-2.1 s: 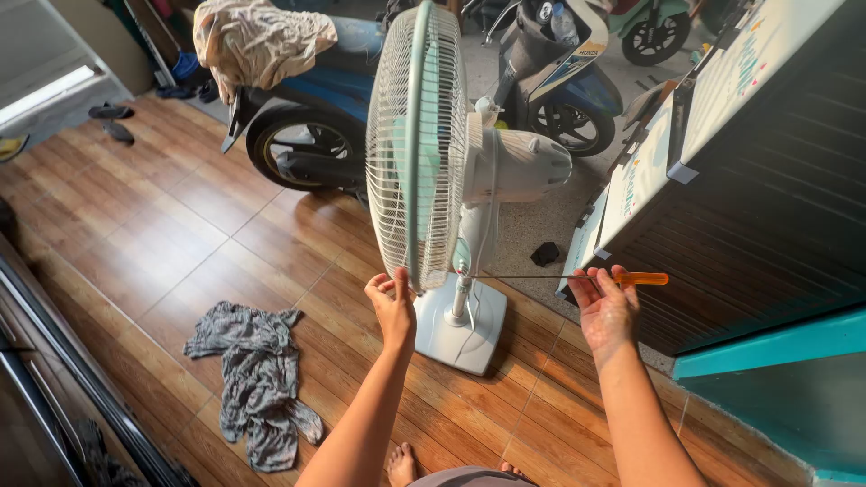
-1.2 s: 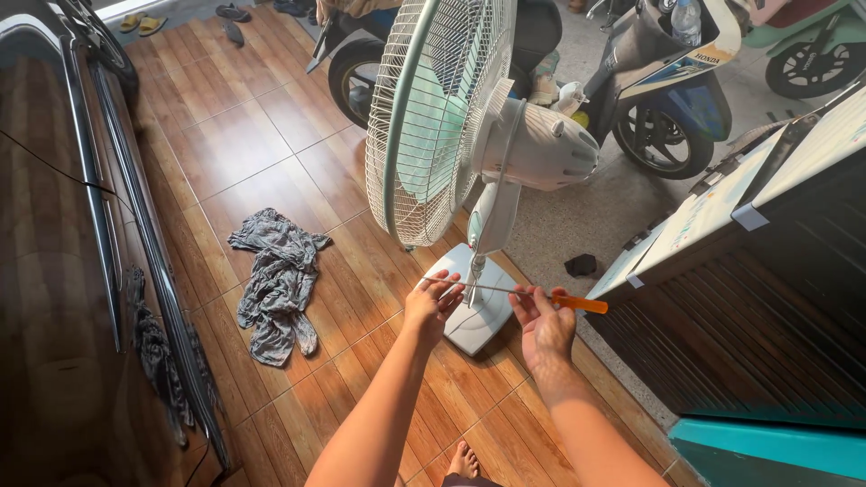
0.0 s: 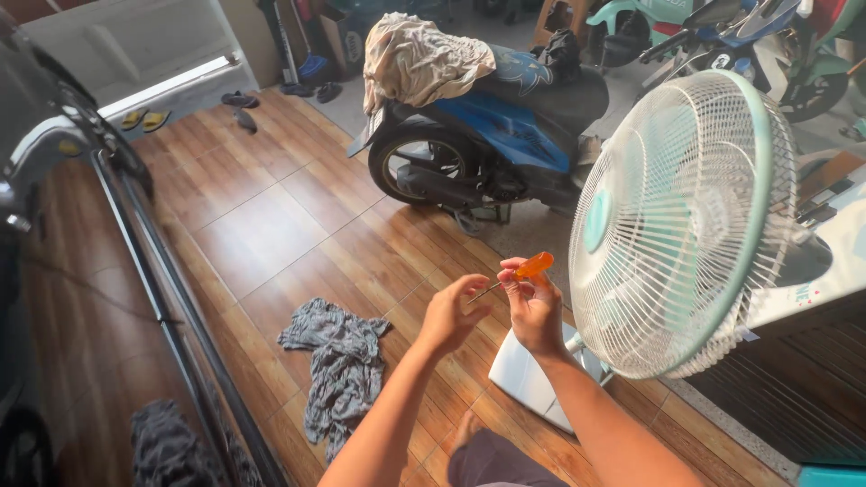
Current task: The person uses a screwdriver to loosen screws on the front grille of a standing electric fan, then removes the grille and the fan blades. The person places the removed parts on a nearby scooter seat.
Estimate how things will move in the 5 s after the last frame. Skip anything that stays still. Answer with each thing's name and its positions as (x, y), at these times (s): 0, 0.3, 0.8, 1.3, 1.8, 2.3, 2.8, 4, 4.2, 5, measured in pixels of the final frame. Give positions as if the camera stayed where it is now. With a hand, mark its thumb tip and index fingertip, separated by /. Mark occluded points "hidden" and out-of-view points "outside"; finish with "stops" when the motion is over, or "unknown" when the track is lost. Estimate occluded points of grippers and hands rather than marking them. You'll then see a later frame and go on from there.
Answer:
long screwdriver with orange handle: (509, 279) (495, 200) (498, 131) (521, 122) (539, 173) (531, 229) (537, 249) (567, 349) (579, 355) (610, 391)
left hand: (491, 308)/(485, 280) (471, 231)/(470, 228) (487, 144)/(491, 140) (496, 122)/(508, 118) (525, 191)/(525, 197) (533, 238)/(538, 252) (545, 259)/(553, 269) (577, 356)/(583, 367) (589, 365)/(597, 373) (573, 370)/(584, 370)
right hand: (504, 275)/(505, 265) (486, 208)/(498, 192) (492, 177)/(495, 165) (505, 174)/(510, 163) (513, 238)/(520, 238) (530, 310)/(536, 310) (556, 328)/(573, 341) (632, 446)/(643, 447) (623, 429)/(634, 428) (628, 407)/(638, 411)

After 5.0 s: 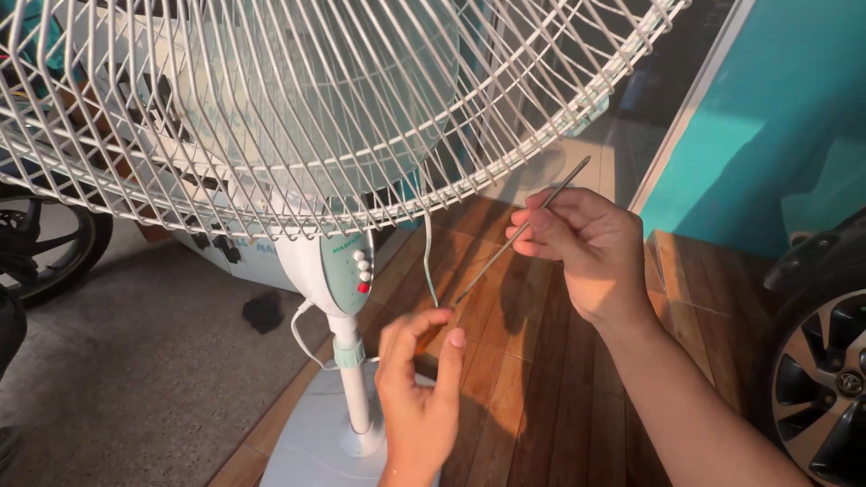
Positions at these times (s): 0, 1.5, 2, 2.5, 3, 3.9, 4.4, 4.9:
long screwdriver with orange handle: (498, 254) (470, 236) (472, 233) (467, 231) (447, 230) (444, 230) (458, 235) (439, 223)
left hand: (455, 339)/(444, 321) (417, 301)/(409, 294) (415, 299)/(406, 291) (409, 295)/(400, 287) (393, 285)/(382, 274) (388, 284)/(377, 274) (397, 286)/(404, 286) (387, 270)/(370, 265)
right hand: (537, 213)/(532, 204) (641, 63)/(614, 68) (643, 80)/(616, 65) (628, 95)/(604, 81) (630, 92)/(602, 73) (633, 93)/(609, 75) (630, 95)/(612, 82) (630, 102)/(621, 95)

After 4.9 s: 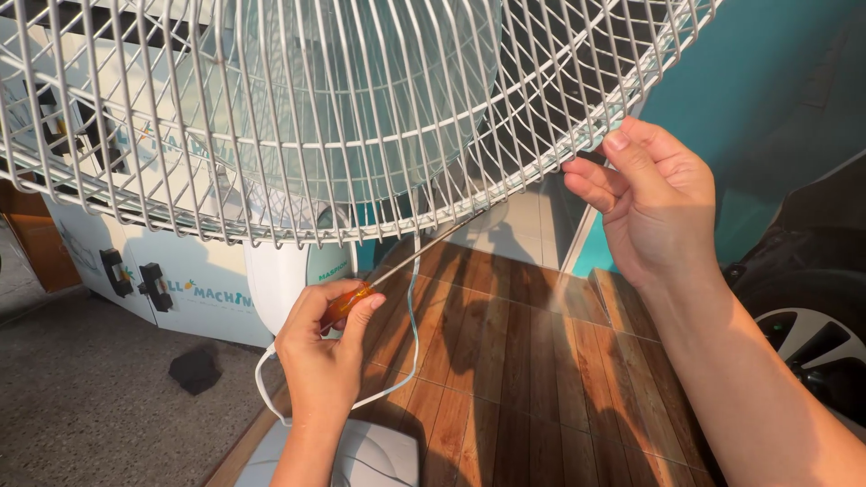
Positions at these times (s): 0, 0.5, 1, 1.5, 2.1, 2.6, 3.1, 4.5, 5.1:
left hand: (375, 298)/(355, 292) (372, 304)/(355, 297) (402, 328)/(358, 289) (372, 309)/(358, 296) (376, 311)/(352, 306) (411, 322)/(365, 303) (378, 302)/(359, 298) (356, 294)/(350, 285) (366, 300)/(350, 294)
right hand: (617, 136)/(608, 130) (620, 136)/(600, 124) (612, 141)/(591, 127) (612, 143)/(590, 127) (608, 140)/(588, 127) (604, 145)/(591, 132) (606, 147)/(587, 132) (603, 152)/(581, 125) (594, 160)/(578, 131)

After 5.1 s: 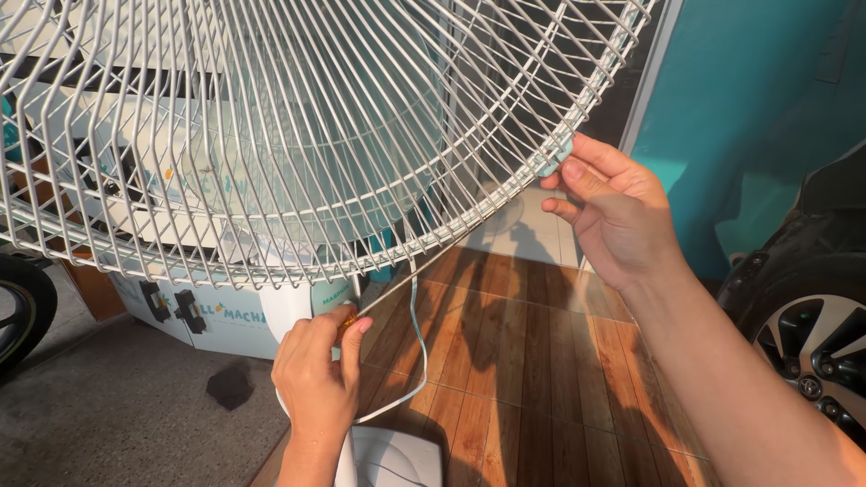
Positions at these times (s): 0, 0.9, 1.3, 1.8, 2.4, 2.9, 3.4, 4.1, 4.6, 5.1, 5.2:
long screwdriver with orange handle: (417, 272) (431, 274) (435, 277) (432, 279) (436, 278) (427, 271) (437, 279) (429, 267) (438, 270) (452, 271) (451, 271)
left hand: (364, 321)/(347, 317) (384, 331)/(376, 325) (388, 340)/(370, 329) (385, 337)/(369, 326) (376, 319)/(402, 336) (386, 320)/(374, 313) (417, 342)/(388, 317) (380, 311)/(366, 317) (390, 327)/(393, 317) (398, 330)/(428, 343) (399, 329)/(429, 342)
right hand: (572, 167)/(555, 139) (572, 161)/(559, 130) (582, 147)/(561, 135) (590, 143)/(574, 138) (586, 151)/(563, 122) (573, 160)/(562, 132) (569, 162)/(559, 136) (565, 169)/(556, 138) (561, 172)/(552, 139) (532, 197)/(510, 179) (519, 203)/(495, 191)

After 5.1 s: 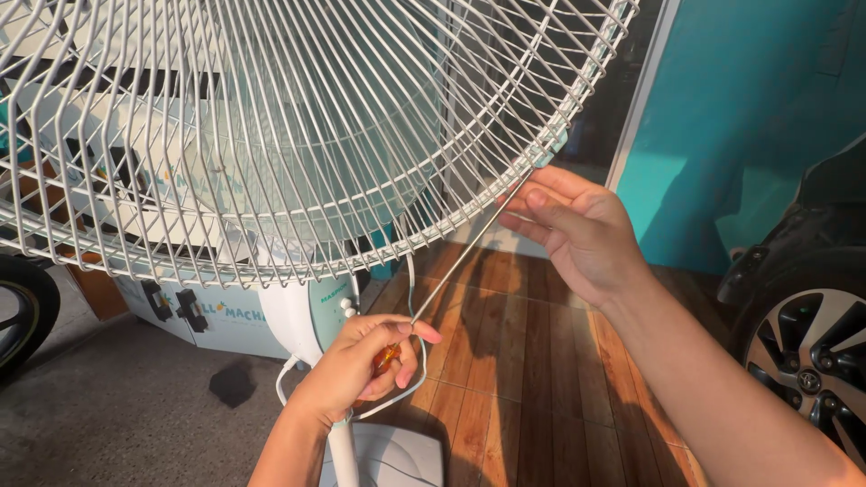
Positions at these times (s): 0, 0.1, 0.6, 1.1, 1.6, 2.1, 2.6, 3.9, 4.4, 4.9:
long screwdriver with orange handle: (453, 269) (453, 269) (454, 260) (447, 255) (451, 258) (453, 264) (440, 261) (434, 274) stops
left hand: (401, 329)/(431, 341) (401, 328)/(432, 340) (421, 326)/(431, 323) (407, 306)/(394, 317) (412, 309)/(406, 312) (431, 317)/(416, 302) (390, 306)/(374, 335) (405, 331)/(376, 320) (381, 318)/(382, 321) (395, 331)/(381, 324)
right hand: (532, 194)/(510, 176) (519, 200)/(495, 188) (510, 195)/(500, 192) (513, 188)/(504, 191) (515, 189)/(505, 186) (511, 186)/(505, 188) (512, 184)/(506, 182) (515, 194)/(509, 191) (517, 190)/(508, 186) (513, 191)/(514, 195)

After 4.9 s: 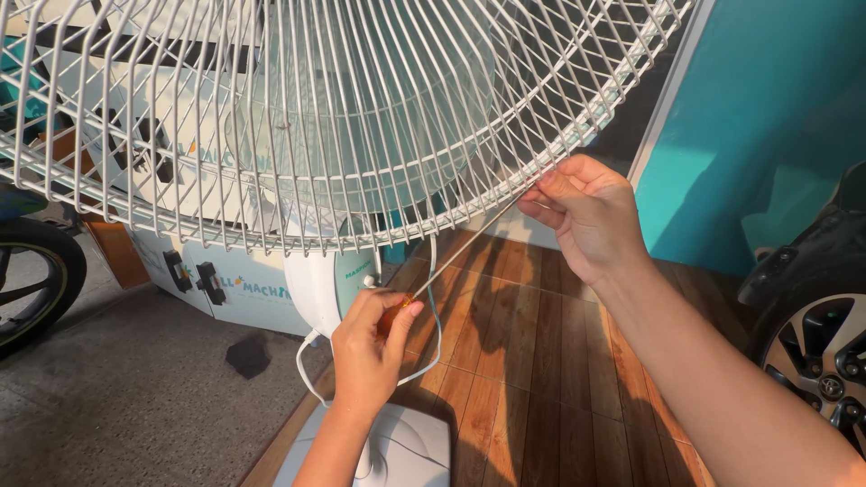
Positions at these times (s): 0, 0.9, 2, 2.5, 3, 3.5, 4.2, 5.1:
long screwdriver with orange handle: (456, 257) (458, 256) (461, 254) (476, 255) (513, 236) (643, 138) outside hidden
left hand: (416, 307)/(402, 299) (409, 302)/(406, 302) (424, 313)/(412, 305) (434, 325)/(416, 317) (461, 306)/(445, 297) (574, 231)/(579, 232) outside unknown
right hand: (545, 174)/(545, 179) (542, 175)/(538, 179) (540, 171)/(534, 177) (535, 192)/(531, 191) (563, 195)/(556, 178) (644, 132)/(632, 120) outside unknown

